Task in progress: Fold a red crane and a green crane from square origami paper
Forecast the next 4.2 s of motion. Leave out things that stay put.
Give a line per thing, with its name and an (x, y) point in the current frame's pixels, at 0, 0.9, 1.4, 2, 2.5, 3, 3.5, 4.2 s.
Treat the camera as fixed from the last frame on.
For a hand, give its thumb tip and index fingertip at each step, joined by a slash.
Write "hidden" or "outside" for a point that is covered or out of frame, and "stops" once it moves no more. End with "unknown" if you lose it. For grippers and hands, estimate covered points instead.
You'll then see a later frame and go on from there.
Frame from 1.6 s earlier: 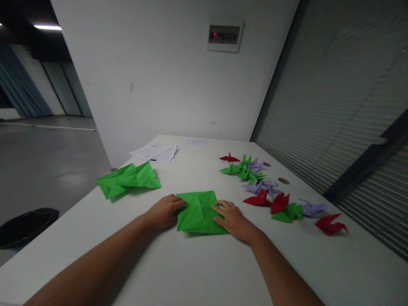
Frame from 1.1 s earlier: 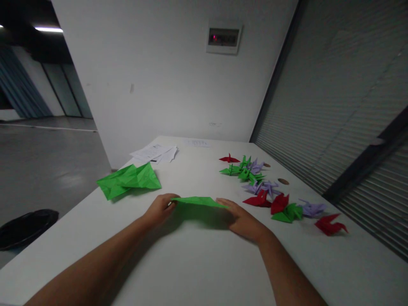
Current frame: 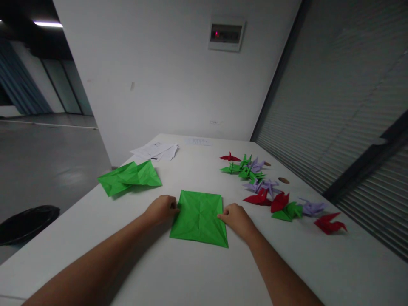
green origami paper sheet: (200, 216) (200, 216) (199, 215) (198, 228) (198, 227) (198, 218) stops
left hand: (176, 210)/(173, 211) (177, 212)/(181, 196) (175, 210)/(178, 210) (172, 211)/(180, 213) (191, 231)/(203, 226) (194, 235)/(205, 220) (194, 234)/(197, 211) (184, 237)/(189, 207)
right hand: (220, 216)/(224, 220) (221, 215)/(222, 216) (223, 216)/(220, 216) (218, 224)/(218, 226) (215, 221)/(219, 221) (190, 237)/(191, 210) (192, 233)/(200, 207) (208, 229)/(214, 204)

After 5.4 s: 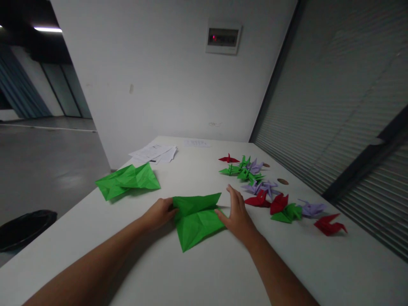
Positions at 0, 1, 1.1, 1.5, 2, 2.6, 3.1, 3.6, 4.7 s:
left hand: (177, 210)/(178, 209) (178, 210)/(180, 206) (181, 214)/(183, 212) (185, 232)/(193, 221) (189, 235)/(195, 226) (184, 230)/(192, 214) (181, 221)/(186, 213) (179, 220)/(184, 206) (173, 206)/(176, 190)
right hand: (218, 207)/(228, 184) (202, 236)/(197, 210) (201, 238)/(197, 211) (197, 232)/(196, 209) (192, 236)/(195, 210) (201, 229)/(203, 206) (210, 221)/(216, 201) (214, 216)/(215, 204) (216, 213)/(215, 212)

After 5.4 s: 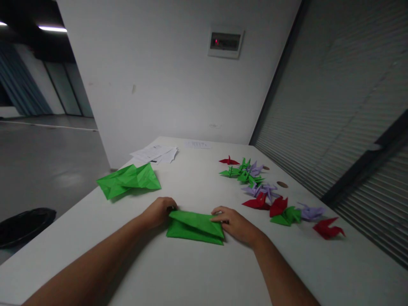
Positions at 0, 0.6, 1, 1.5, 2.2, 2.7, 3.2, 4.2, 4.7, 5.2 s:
green origami paper sheet: (196, 226) (199, 226) (196, 222) (197, 221) (198, 220) (198, 219) (199, 220) (195, 212) (198, 211) (201, 209)
left hand: (170, 212)/(178, 213) (186, 233)/(195, 225) (186, 234)/(198, 225) (186, 230)/(193, 221) (176, 227)/(183, 211) (178, 227)/(184, 212) (182, 235)/(190, 212) (176, 207)/(175, 212) (177, 203)/(180, 208) (184, 207)/(185, 207)
right hand: (222, 224)/(209, 221) (225, 224)/(209, 223) (193, 238)/(193, 211) (201, 234)/(199, 213) (217, 223)/(211, 209) (217, 221)/(209, 211) (214, 220)/(208, 213) (221, 203)/(223, 198) (216, 207)/(224, 204) (214, 210)/(218, 211)

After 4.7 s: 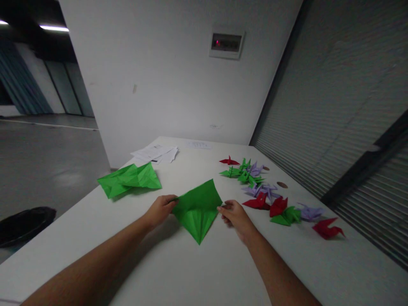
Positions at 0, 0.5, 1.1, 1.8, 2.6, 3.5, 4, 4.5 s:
green origami paper sheet: (198, 211) (201, 208) (198, 215) (196, 211) (200, 210) (199, 219) stops
left hand: (178, 203)/(181, 208) (184, 207)/(186, 206) (183, 208)/(185, 204) (181, 202)/(181, 200) (173, 197)/(178, 196) (189, 232)/(195, 216) (188, 232)/(191, 212) (182, 224)/(184, 206)
right hand: (216, 206)/(224, 204) (215, 210)/(218, 211) (214, 212)/(216, 215) (212, 214)/(214, 216) (222, 208)/(217, 206) (202, 232)/(200, 210) (203, 235)/(204, 210) (211, 230)/(213, 207)

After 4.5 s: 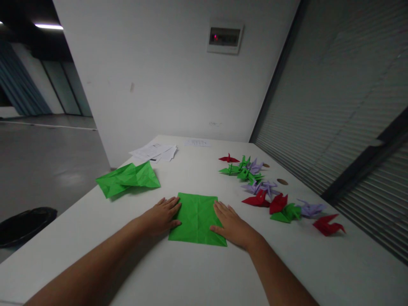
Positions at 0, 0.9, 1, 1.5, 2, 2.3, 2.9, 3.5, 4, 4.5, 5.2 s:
green origami paper sheet: (198, 218) (198, 219) (197, 218) (195, 220) (197, 220) (194, 221) (193, 221) (195, 220) (196, 207) (198, 205) (196, 214)
left hand: (180, 223)/(183, 204) (183, 223)/(184, 201) (183, 219)/(183, 201) (180, 218)/(182, 203) (181, 220)/(186, 200) (182, 225)/(187, 204) (179, 218)/(182, 212) (182, 210)/(185, 211) (179, 203)/(183, 204) (180, 204)/(184, 205) (188, 212)/(189, 214)
right hand: (209, 228)/(212, 205) (211, 226)/(210, 206) (211, 226)/(211, 205) (210, 225)/(211, 212) (211, 228)/(211, 215) (207, 233)/(207, 209) (206, 230)/(205, 216) (209, 214)/(205, 214) (215, 211)/(208, 208) (217, 211)/(208, 208) (207, 216)/(201, 217)

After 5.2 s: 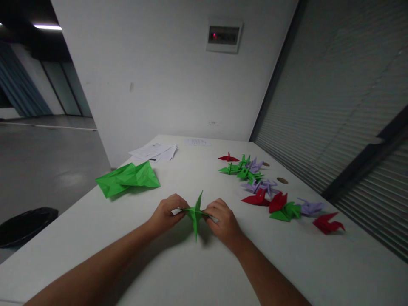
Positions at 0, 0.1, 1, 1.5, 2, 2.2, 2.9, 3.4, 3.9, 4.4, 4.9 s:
left hand: (187, 211)/(188, 214) (188, 212)/(189, 213) (193, 216)/(191, 218) (191, 210)/(193, 216) (193, 218)/(192, 214) (193, 217)/(190, 212) (188, 211)/(183, 207) (183, 214)/(186, 211) (192, 233)/(202, 231) (191, 240)/(202, 235) (190, 237)/(200, 235)
right hand: (207, 215)/(201, 217) (205, 216)/(200, 219) (199, 218)/(197, 221) (199, 217)/(202, 214) (200, 215)/(205, 215) (201, 213)/(208, 209) (204, 211)/(210, 207) (206, 216)/(208, 214) (209, 217)/(210, 216) (212, 215)/(209, 215) (218, 222)/(205, 215)

